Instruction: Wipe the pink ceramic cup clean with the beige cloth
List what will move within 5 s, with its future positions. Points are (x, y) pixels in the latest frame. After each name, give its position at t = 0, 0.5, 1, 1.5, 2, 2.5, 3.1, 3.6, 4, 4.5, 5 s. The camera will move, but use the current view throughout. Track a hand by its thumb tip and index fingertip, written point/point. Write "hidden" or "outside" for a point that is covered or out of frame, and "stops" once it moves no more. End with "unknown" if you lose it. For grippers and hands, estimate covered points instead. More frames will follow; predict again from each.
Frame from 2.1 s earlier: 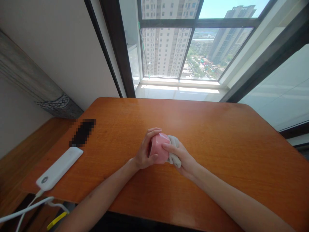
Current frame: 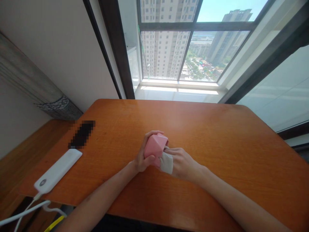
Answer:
pink faceted ceramic cup: (155, 149) (158, 151) (158, 146) (155, 149) (160, 148) (156, 146) (155, 147) (161, 146) (156, 147) (160, 147) (157, 145)
beige cloth: (167, 162) (174, 152) (172, 151) (166, 162) (176, 150) (168, 158) (168, 158) (176, 149) (169, 158) (175, 149) (173, 153)
left hand: (154, 161)/(158, 134) (163, 169)/(157, 137) (151, 162)/(152, 128) (153, 158)/(157, 134) (164, 169)/(157, 132) (149, 149)/(156, 129) (153, 153)/(155, 130) (163, 165)/(157, 130) (153, 152)/(155, 130) (164, 162)/(159, 131) (151, 154)/(156, 127)
right hand: (159, 162)/(164, 168) (160, 150)/(159, 150) (157, 160)/(162, 158) (154, 170)/(162, 170) (163, 144)/(161, 143) (160, 160)/(165, 167) (156, 166)/(163, 166) (163, 145)/(159, 140) (162, 160)/(165, 167) (163, 146)/(161, 143) (158, 160)/(163, 160)

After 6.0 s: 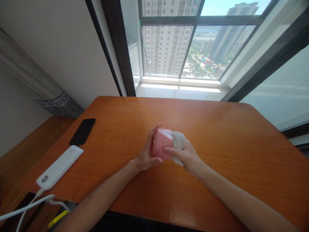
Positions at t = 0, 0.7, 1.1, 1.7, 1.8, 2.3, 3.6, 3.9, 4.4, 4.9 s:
beige cloth: (178, 146) (178, 147) (177, 150) (179, 147) (177, 148) (178, 147) (172, 152) (176, 148) (172, 160) (170, 162)
left hand: (162, 163)/(159, 126) (153, 157)/(157, 126) (162, 157)/(158, 127) (167, 166)/(159, 128) (166, 162)/(159, 130) (158, 158)/(157, 126) (155, 153)/(160, 128) (162, 158)/(160, 129) (159, 151)/(164, 132) (154, 137)/(166, 136)
right hand: (162, 149)/(164, 144) (160, 155)/(166, 153) (161, 156)/(165, 155) (164, 145)/(164, 143) (163, 147)/(163, 147) (161, 153)/(167, 153) (159, 159)/(165, 160) (159, 157)/(163, 153) (159, 163)/(165, 166) (160, 164)/(165, 170)

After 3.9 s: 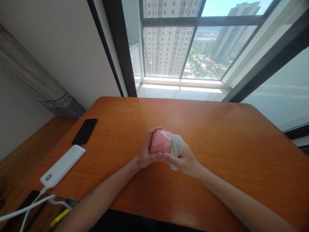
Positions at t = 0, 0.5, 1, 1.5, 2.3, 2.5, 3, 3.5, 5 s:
pink faceted ceramic cup: (161, 144) (162, 147) (162, 149) (165, 147) (165, 151) (164, 150) (162, 150) (162, 152) (165, 145)
beige cloth: (177, 148) (172, 160) (171, 162) (178, 150) (180, 151) (180, 152) (176, 156) (169, 163) (179, 150)
left hand: (163, 157)/(161, 129) (160, 150)/(164, 132) (155, 137)/(167, 136) (168, 169)/(168, 132) (166, 166)/(170, 145) (168, 169)/(168, 138) (166, 164)/(166, 136) (162, 154)/(171, 142) (167, 168)/(165, 131)
right hand: (160, 157)/(164, 153) (160, 163)/(166, 166) (161, 164)/(166, 170) (171, 141)/(166, 139) (176, 137)/(167, 142) (176, 137)/(167, 142) (169, 155)/(169, 159) (157, 170)/(163, 171) (173, 136)/(170, 143)

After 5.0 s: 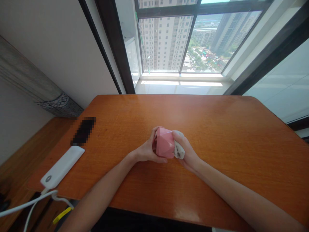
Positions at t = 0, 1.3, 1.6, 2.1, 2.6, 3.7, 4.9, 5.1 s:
beige cloth: (179, 147) (175, 152) (177, 149) (181, 148) (178, 149) (171, 159) (179, 149) (179, 150)
left hand: (168, 166)/(165, 127) (161, 156)/(168, 134) (158, 155)/(167, 130) (164, 163)/(166, 129) (166, 163)/(165, 130) (160, 153)/(169, 139) (160, 163)/(166, 129) (162, 163)/(166, 131)
right hand: (172, 132)/(169, 140) (159, 158)/(166, 159) (160, 156)/(165, 152) (172, 131)/(168, 135) (171, 136)/(164, 139) (162, 159)/(168, 165) (171, 132)/(168, 138) (171, 133)/(168, 138)

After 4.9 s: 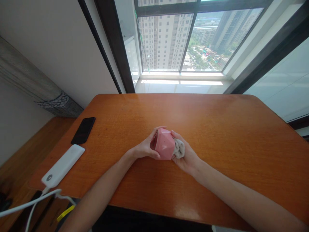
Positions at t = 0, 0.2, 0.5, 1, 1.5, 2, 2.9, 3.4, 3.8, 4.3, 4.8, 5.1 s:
beige cloth: (179, 148) (179, 149) (178, 149) (176, 149) (169, 159) (167, 156) (181, 151) (180, 147) (178, 147) (176, 147) (174, 149) (172, 149)
left hand: (160, 162)/(166, 128) (162, 161)/(166, 130) (161, 158)/(166, 131) (154, 150)/(168, 133) (154, 143)/(169, 140) (152, 139)/(166, 139) (156, 147)/(165, 126) (165, 154)/(164, 125) (162, 151)/(163, 126) (160, 146)/(165, 127) (158, 143)/(167, 131) (158, 143)/(166, 131)
right hand: (171, 131)/(168, 137) (171, 132)/(168, 137) (170, 135)/(169, 141) (161, 156)/(166, 152) (157, 167)/(162, 165) (156, 167)/(163, 163) (168, 134)/(165, 140) (173, 126)/(166, 136) (172, 132)/(170, 142) (168, 149)/(167, 151) (169, 156)/(171, 157) (171, 158)/(173, 160)

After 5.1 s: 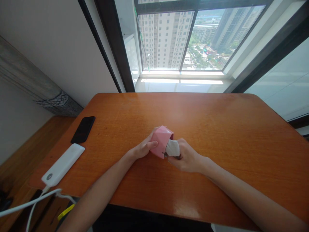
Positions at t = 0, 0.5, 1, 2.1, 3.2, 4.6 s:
beige cloth: (172, 148) (169, 158) (166, 153) (178, 145) (172, 146) (167, 157)
left hand: (158, 142)/(166, 130) (160, 144)/(168, 130) (151, 133)/(166, 136) (160, 145)/(163, 125) (156, 140)/(165, 128) (156, 139)/(167, 130)
right hand: (171, 157)/(173, 159) (170, 158)/(165, 158) (163, 152)/(163, 156) (171, 134)/(170, 137) (165, 152)/(166, 156) (169, 157)/(162, 155)

